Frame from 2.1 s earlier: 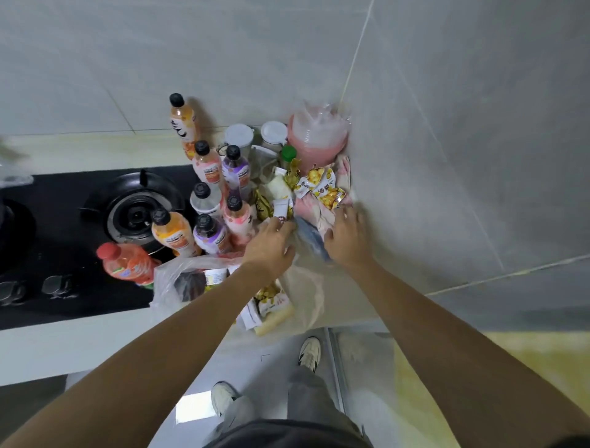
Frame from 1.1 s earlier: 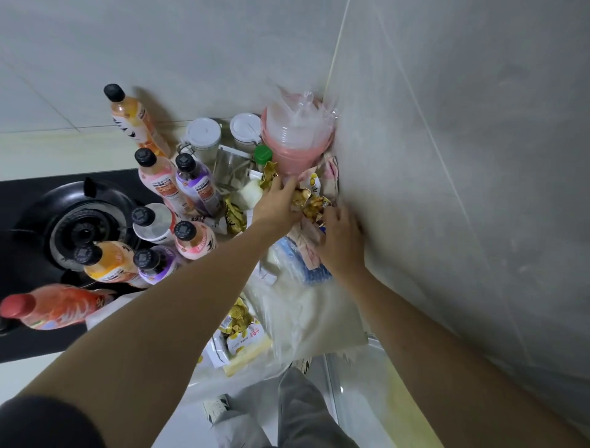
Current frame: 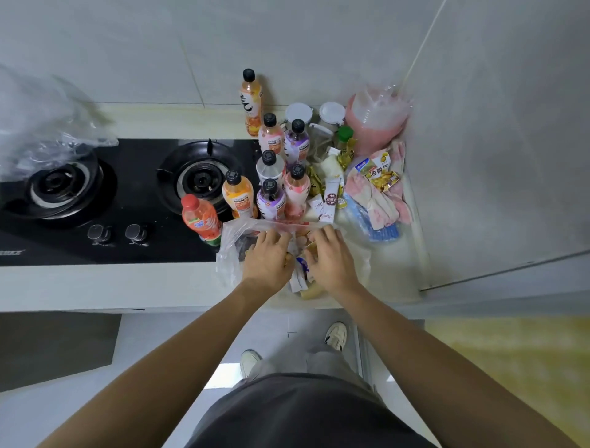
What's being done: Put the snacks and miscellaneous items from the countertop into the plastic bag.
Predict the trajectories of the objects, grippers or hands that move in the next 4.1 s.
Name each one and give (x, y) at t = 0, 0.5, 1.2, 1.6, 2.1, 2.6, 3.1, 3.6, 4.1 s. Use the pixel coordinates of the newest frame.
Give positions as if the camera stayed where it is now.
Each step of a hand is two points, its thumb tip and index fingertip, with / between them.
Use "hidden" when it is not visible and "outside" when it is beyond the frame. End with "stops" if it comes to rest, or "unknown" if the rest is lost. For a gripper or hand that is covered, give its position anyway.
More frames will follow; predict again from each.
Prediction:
gold and white snack packet: (304, 262) (316, 259) (316, 259) (316, 259) hidden hidden hidden hidden hidden
gold and white snack packet: (383, 168) (383, 168) (386, 162) (397, 174) (317, 250) (317, 253) (332, 263) stops
gold and white snack packet with blue logo: (371, 172) (371, 172) (374, 168) (344, 179) (280, 254) (265, 240) (263, 246) stops
small gold snack packet: (346, 155) (346, 155) (346, 155) (346, 155) (346, 155) (346, 155) (346, 155) (343, 157) (357, 161)
white snack bar packet: (331, 194) (331, 194) (331, 194) (331, 194) (331, 194) (331, 194) (331, 194) (332, 185) (347, 178)
left hand: (289, 258)/(286, 241) (350, 200)/(348, 185) (370, 176)/(374, 165) (352, 200)/(351, 192) (280, 258)/(278, 251) (290, 257)/(293, 242) (338, 217)/(336, 200) (343, 199)/(336, 183) (342, 195)/(348, 176)
right hand: (310, 252)/(313, 244) (373, 194)/(379, 183) (381, 176)/(385, 168) (401, 192)/(404, 180) (323, 267)/(321, 253) (327, 254)/(328, 245) (353, 207)/(355, 198) (362, 168)/(346, 141) (380, 163)/(375, 161)

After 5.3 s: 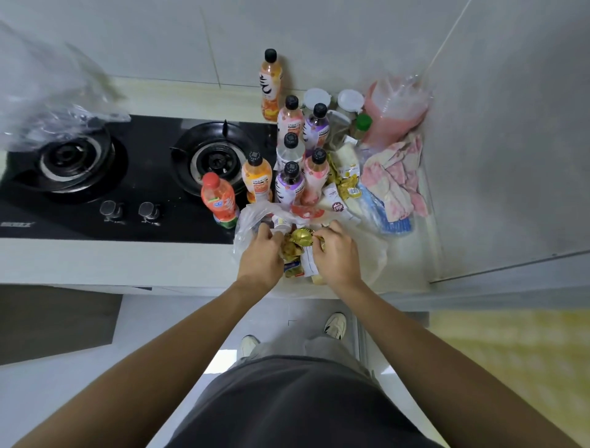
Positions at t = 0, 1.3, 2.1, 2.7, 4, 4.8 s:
white snack bar packet: (336, 201) (343, 183) (343, 192) (357, 199) (297, 223) (301, 214)
gold and white snack pouch: (349, 183) (349, 183) (342, 189) (356, 187) (316, 240) (315, 252)
left hand: (269, 258)/(277, 244) (357, 204)/(347, 195) (357, 230)/(343, 201) (356, 205)/(350, 197) (309, 274)/(303, 241) (353, 216)/(351, 201)
right hand: (319, 240)/(315, 240) (368, 190)/(367, 181) (362, 201)/(353, 191) (374, 191)/(371, 188) (324, 263)/(328, 246) (368, 197)/(368, 185)

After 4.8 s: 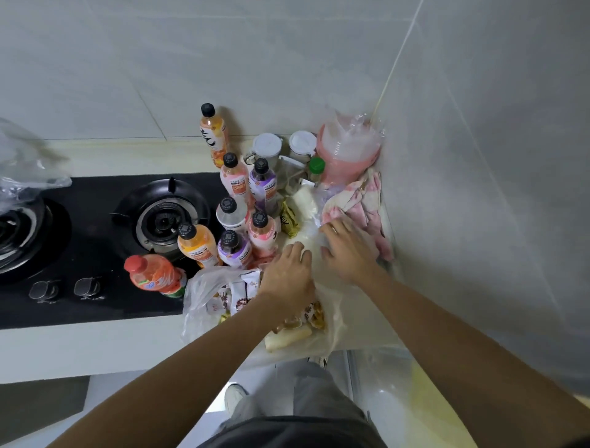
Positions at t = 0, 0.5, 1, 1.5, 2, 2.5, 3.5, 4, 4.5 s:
gold foil snack packet: (289, 218) (289, 218) (289, 218) (292, 219) (311, 230) (335, 245) (331, 264) (335, 254) (335, 254)
white snack bar packet: hidden hidden hidden hidden hidden (312, 233) (303, 231) (316, 244) (316, 244)
white cake in clear wrapper: (306, 202) (306, 202) (306, 202) (306, 202) (306, 202) (306, 202) (306, 202) (310, 200) (314, 214)
pink and white cloth: (361, 209) (361, 209) (361, 209) (361, 209) (361, 209) (361, 209) (361, 209) (364, 218) (364, 234)
left hand: (308, 279)/(306, 260) (294, 233)/(283, 221) (281, 239)/(276, 231) (283, 236)/(278, 234) (295, 234)/(297, 230) (308, 266)/(314, 258) (318, 279)/(307, 253) (315, 215)/(314, 193) (317, 234)/(319, 214)
right hand: (327, 250)/(326, 236) (304, 240)/(303, 216) (303, 224)/(304, 220) (300, 233)/(291, 205) (314, 242)/(313, 225) (332, 255)/(337, 239) (324, 280)/(326, 255) (325, 210)/(320, 193) (331, 223)/(326, 218)

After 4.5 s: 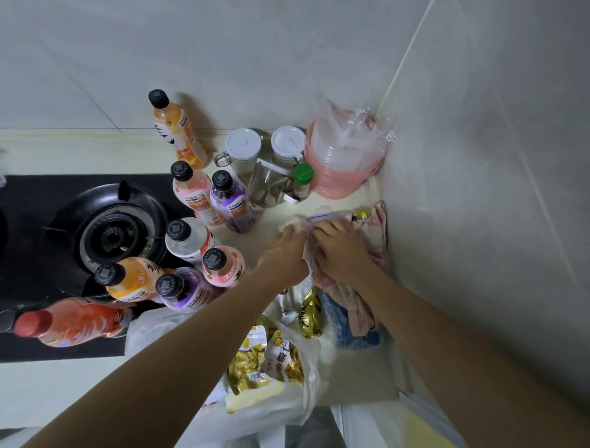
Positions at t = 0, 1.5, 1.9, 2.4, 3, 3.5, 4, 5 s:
translucent plastic bag with red print: (244, 374) (244, 374) (244, 374) (244, 374) (244, 374) (244, 374) (225, 347) (213, 360)
gold foil snack packet: (310, 313) (308, 317) (311, 309) (328, 305) (226, 390) (203, 351) (213, 351) hidden
white snack bar packet: (287, 302) (285, 323) (281, 305) (276, 282) (186, 398) (183, 386) (177, 376) hidden
left hand: (299, 260)/(303, 233) (275, 295)/(273, 266) (273, 300)/(275, 274) (273, 291)/(289, 274) (167, 402)/(193, 384) (171, 369)/(178, 359) (144, 394)/(115, 372) outside
right hand: (317, 247)/(313, 238) (305, 330)/(318, 307) (307, 324)/(314, 307) (321, 314)/(328, 304) (228, 413)/(235, 383) (214, 361)/(210, 323) (259, 369)/(273, 339) (259, 407)/outside

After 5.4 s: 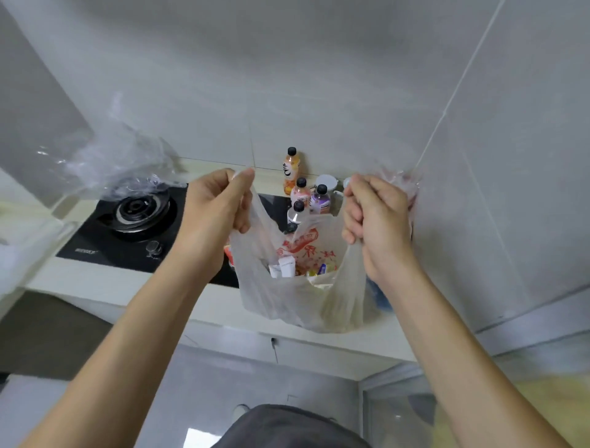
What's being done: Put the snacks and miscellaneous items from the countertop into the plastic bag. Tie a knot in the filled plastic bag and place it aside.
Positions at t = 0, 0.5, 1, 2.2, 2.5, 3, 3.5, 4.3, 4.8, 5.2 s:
translucent plastic bag with red print: (300, 277) (226, 321) (103, 308) (196, 166) (197, 161) stops
white plastic bag with green print: (26, 248) (26, 248) (26, 248) (26, 248) (26, 248) (26, 248) outside outside outside outside
left hand: (250, 170)/(238, 202) (134, 215)/(120, 256) outside (132, 105)/(128, 89) (57, 152)/(47, 137) outside outside outside outside outside
right hand: (350, 181)/(347, 200) (232, 217)/(225, 241) (68, 186)/(54, 200) (164, 118)/(165, 103) (103, 139)/(106, 126) outside outside/(5, 228) outside outside outside

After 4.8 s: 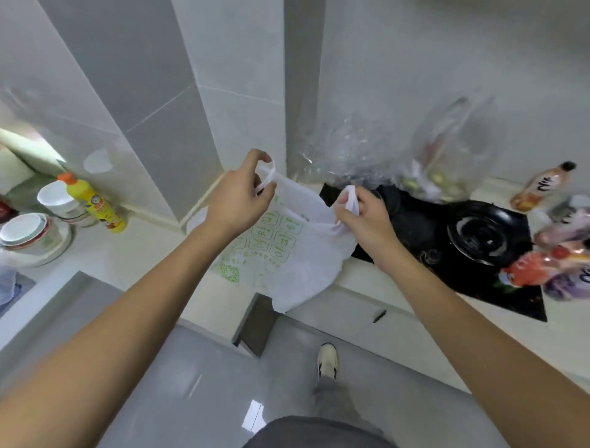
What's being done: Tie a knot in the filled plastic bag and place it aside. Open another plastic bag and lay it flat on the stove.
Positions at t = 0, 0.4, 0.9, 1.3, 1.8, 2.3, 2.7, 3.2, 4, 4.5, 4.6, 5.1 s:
white plastic bag with green print: (281, 245) (363, 314) outside outside outside outside (575, 317) (551, 339) (541, 342) (535, 342) (538, 343) (543, 350)
left hand: (271, 182)/(269, 164) (404, 266)/(416, 236) outside outside outside outside outside outside (576, 346)/outside outside/(584, 345) outside/(587, 352) outside/(589, 341)
right hand: (337, 212)/(340, 209) (493, 339)/(495, 329) outside outside outside outside outside outside outside outside outside outside

